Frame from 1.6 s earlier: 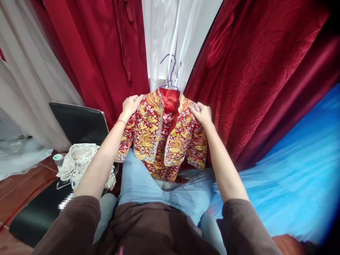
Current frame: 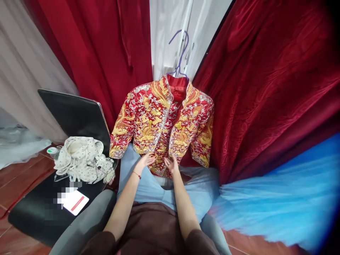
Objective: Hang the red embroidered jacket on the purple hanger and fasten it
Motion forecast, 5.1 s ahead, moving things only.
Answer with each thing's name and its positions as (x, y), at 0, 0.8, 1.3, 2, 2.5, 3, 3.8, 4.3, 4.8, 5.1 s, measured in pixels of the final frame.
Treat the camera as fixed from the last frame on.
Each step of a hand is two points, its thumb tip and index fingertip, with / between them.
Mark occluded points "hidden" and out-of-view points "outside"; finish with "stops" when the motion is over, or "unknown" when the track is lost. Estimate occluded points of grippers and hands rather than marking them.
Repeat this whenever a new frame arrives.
left hand: (150, 151)/(149, 150) (156, 155)/(155, 154) unknown
right hand: (172, 153)/(169, 157) (157, 155)/(157, 160) (193, 109)/(195, 106) (222, 97)/(223, 106) (206, 113)/(214, 110) (167, 159)/(168, 162) (169, 159)/(171, 162) (166, 160)/(169, 164) (165, 161)/(166, 161) (164, 161)/(166, 161)

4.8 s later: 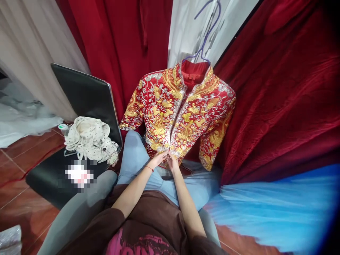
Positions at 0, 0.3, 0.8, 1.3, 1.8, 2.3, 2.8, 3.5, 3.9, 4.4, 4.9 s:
left hand: (168, 151)/(169, 151) (168, 151)/(168, 151) (168, 150)/(169, 149) (167, 149)/(167, 147) (166, 148)/(166, 148) (167, 146)/(168, 147) (167, 148)/(167, 148) (161, 146)/(160, 151) (166, 147)/(161, 153) (168, 146)/(162, 154) (167, 147)/(164, 151)
right hand: (169, 152)/(170, 152) (168, 153)/(170, 153) (173, 147)/(172, 147) (172, 149)/(172, 153) (171, 149)/(171, 152) (169, 152)/(169, 153) (166, 150)/(167, 152) (170, 149)/(170, 150) (168, 150)/(171, 145) stops

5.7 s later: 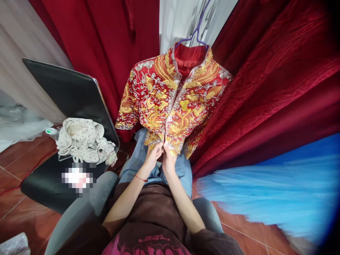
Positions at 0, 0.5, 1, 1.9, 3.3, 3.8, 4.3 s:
left hand: (162, 143)/(159, 146) (163, 143)/(161, 147) (167, 146)/(164, 149) (163, 150)/(160, 153) (168, 140)/(167, 138) (170, 139)/(168, 138) (168, 142)/(170, 146)
right hand: (165, 145)/(168, 140) (165, 145)/(170, 138) (170, 143)/(168, 145) (161, 148)/(163, 157) (171, 120)/(167, 128) (187, 72)/(175, 83) (179, 81)/(172, 90)

